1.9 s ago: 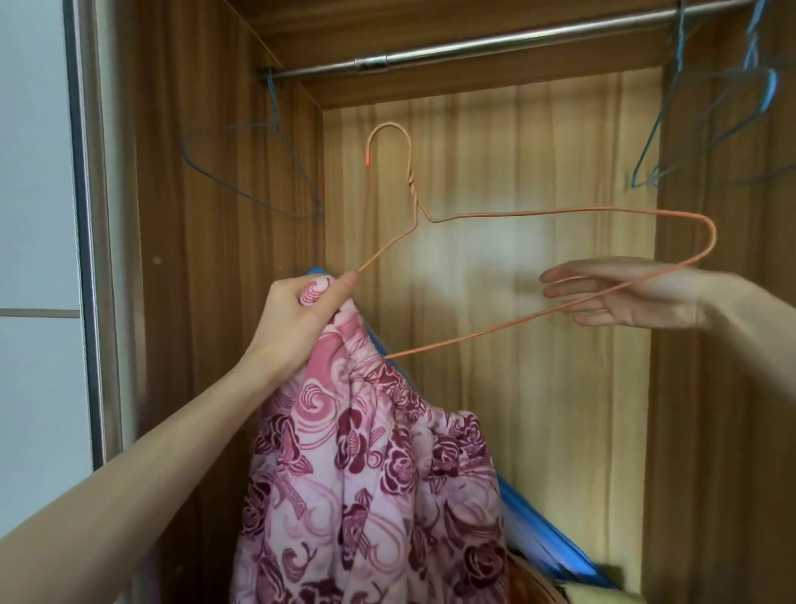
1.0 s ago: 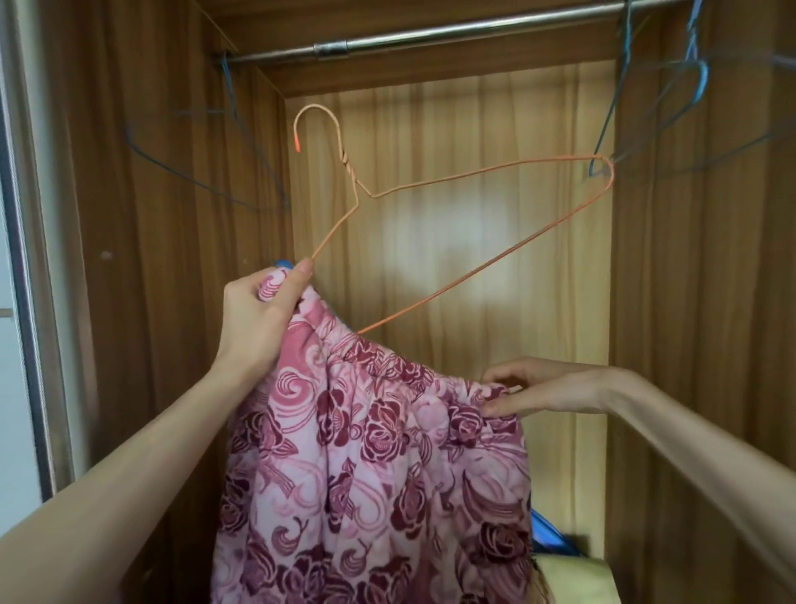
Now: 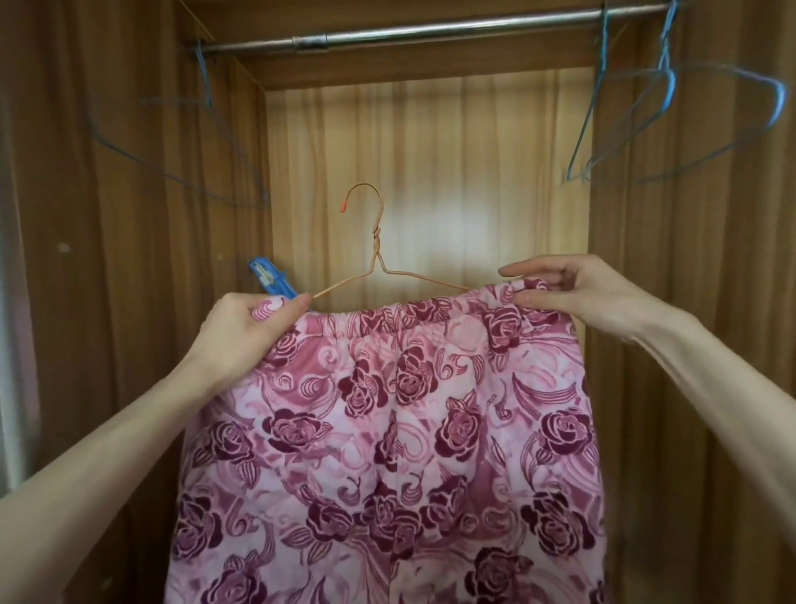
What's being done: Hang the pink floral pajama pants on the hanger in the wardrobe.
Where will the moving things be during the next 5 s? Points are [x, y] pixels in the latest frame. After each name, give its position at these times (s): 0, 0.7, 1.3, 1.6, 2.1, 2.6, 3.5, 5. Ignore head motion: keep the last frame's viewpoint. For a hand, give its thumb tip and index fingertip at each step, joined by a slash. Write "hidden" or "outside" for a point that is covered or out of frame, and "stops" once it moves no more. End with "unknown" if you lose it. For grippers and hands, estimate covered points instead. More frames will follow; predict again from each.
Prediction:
pink floral pajama pants: [392, 467] [392, 437] [413, 348] [432, 280] [431, 259] [429, 289] [369, 335] outside
orange wire hanger: [378, 265] [363, 225] [382, 107] [392, 13] [370, 45] [356, 91] [321, 73] hidden
left hand: [312, 295]/[266, 337] [308, 255]/[273, 298] [326, 135]/[303, 164] [358, 106]/[323, 76] [373, 125]/[344, 119] [378, 148]/[361, 163] [333, 132]/[337, 124] outside
right hand: [520, 301]/[503, 273] [452, 274]/[489, 279] [462, 144]/[514, 145] [459, 44]/[522, 35] [419, 62]/[464, 33] [394, 111]/[438, 81] [375, 48]/[385, 77] unknown

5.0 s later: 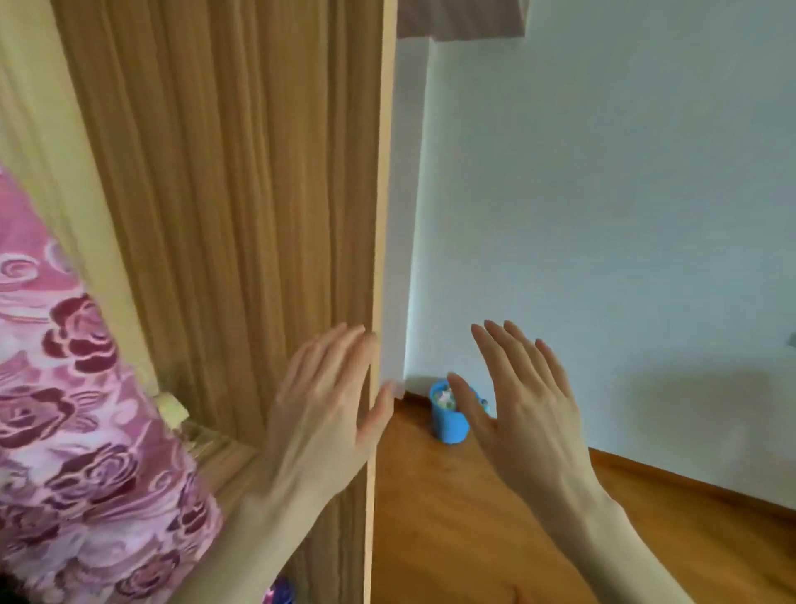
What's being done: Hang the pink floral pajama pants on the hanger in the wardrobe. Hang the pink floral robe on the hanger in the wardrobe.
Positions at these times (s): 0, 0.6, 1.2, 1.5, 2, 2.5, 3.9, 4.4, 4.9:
left hand: [387, 380]/[370, 340] [528, 341]/[512, 320] [590, 322]/[581, 310] [584, 302]/[582, 294] [637, 303]/[639, 302] [782, 336]/[789, 335] outside outside outside
right hand: [454, 375]/[480, 330] [574, 351]/[600, 330] [625, 336]/[653, 325] [641, 321]/[669, 317] [695, 326]/[729, 325] outside outside outside outside

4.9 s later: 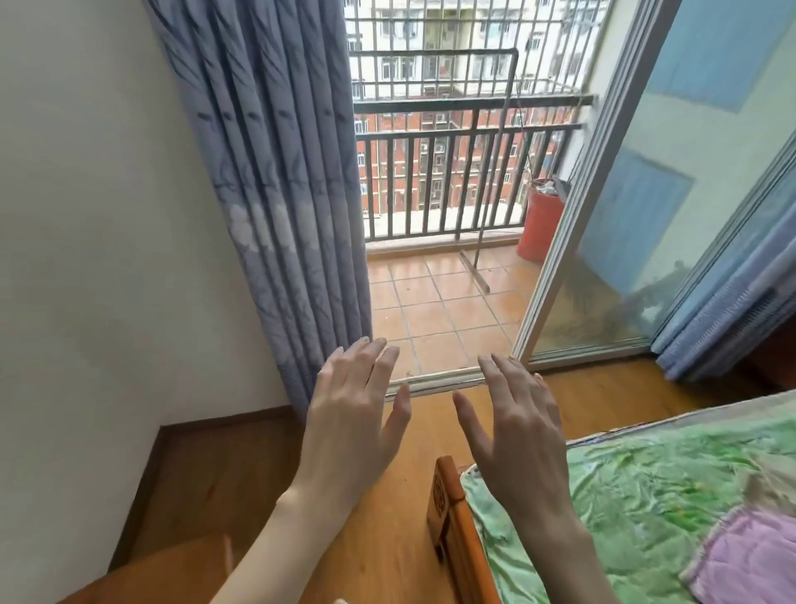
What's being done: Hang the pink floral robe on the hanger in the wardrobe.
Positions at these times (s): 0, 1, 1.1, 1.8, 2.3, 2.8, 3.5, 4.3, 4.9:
left hand: [404, 382]/[391, 349] [454, 216]/[460, 203] [467, 214]/[474, 201] [613, 188]/[623, 178] [707, 207]/[720, 204] outside outside outside outside
right hand: [461, 395]/[484, 360] [496, 230]/[524, 225] [510, 229]/[539, 226] [658, 211]/[696, 214] [748, 240]/[792, 250] outside outside outside outside

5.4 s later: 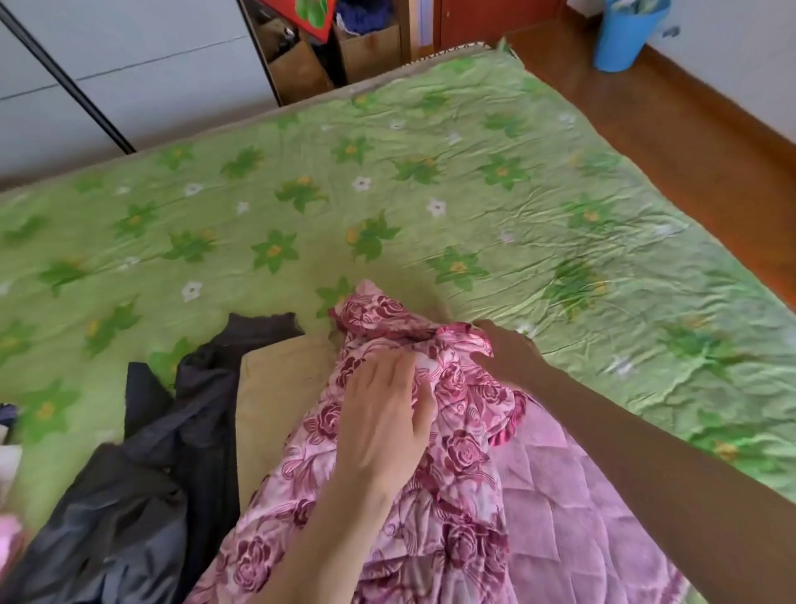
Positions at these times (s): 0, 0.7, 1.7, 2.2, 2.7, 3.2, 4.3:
pink floral quilted robe: [442, 479] [458, 541] outside hidden hidden hidden hidden
left hand: [423, 381]/[418, 360] [426, 524]/[439, 448] unknown
right hand: [475, 350]/[477, 326] [470, 436]/[454, 440] unknown

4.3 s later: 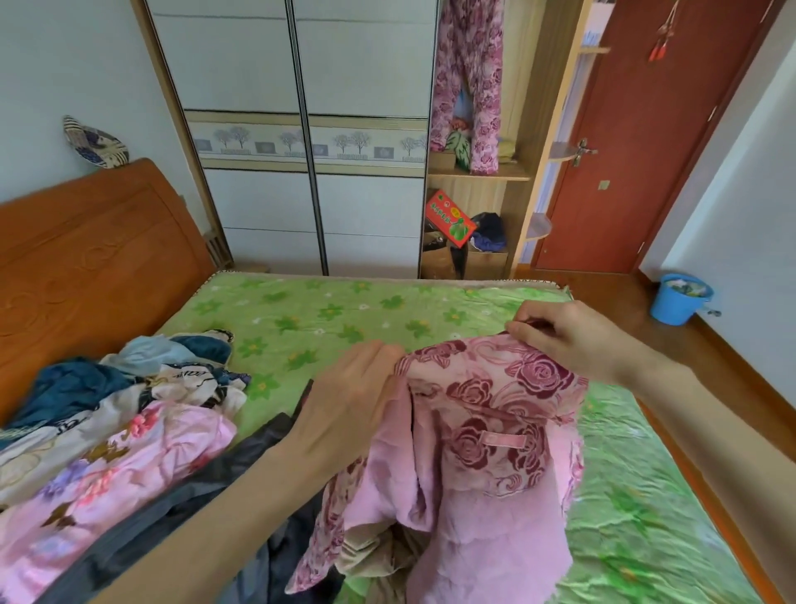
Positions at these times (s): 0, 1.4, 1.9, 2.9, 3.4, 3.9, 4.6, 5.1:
pink floral quilted robe: [460, 473] [422, 539] [380, 550] outside hidden outside outside outside
left hand: [396, 369]/[402, 358] [345, 398]/[300, 410] [335, 386]/[301, 421] outside outside outside outside outside
right hand: [510, 327]/[515, 339] [479, 437]/[488, 426] [467, 466]/[482, 478] outside unknown

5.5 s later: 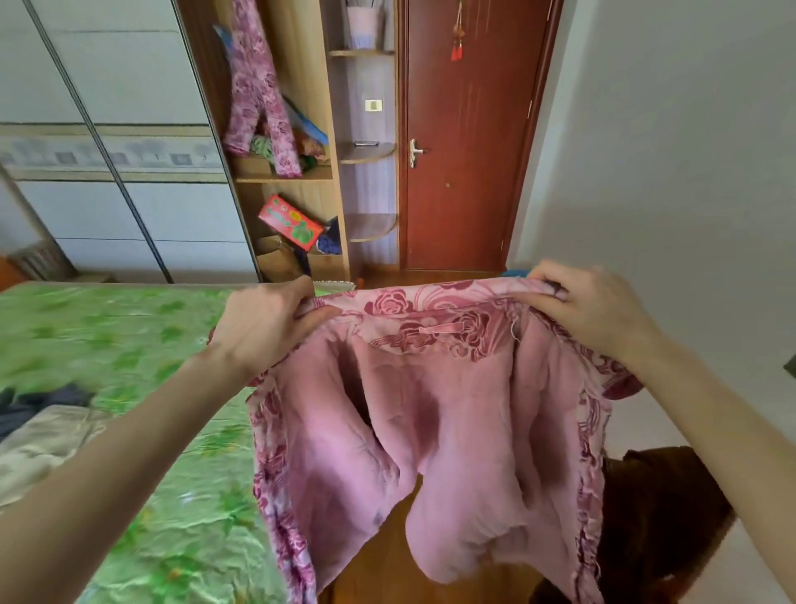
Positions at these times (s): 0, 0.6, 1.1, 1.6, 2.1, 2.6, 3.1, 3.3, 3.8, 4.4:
pink floral quilted robe: [429, 430] [375, 295] [374, 228] [385, 196] [380, 174] [358, 153] [336, 144] [333, 139] [324, 133] [299, 125]
left hand: [335, 314]/[297, 309] [323, 223]/[286, 224] [330, 168]/[314, 180] [351, 153]/[329, 158] [345, 137]/[328, 148] [328, 119]/[312, 130] [305, 113]/[303, 119] [298, 111]/[293, 119] [285, 106]/[283, 116] [260, 98]/[263, 107]
right hand: [521, 292]/[541, 298] [444, 188]/[458, 198] [428, 151]/[438, 157] [421, 141]/[428, 150] [405, 127]/[410, 132] [376, 111]/[385, 118] [348, 106]/[357, 112] [338, 107]/[347, 112] [319, 107]/[325, 111] [287, 90]/[298, 94]

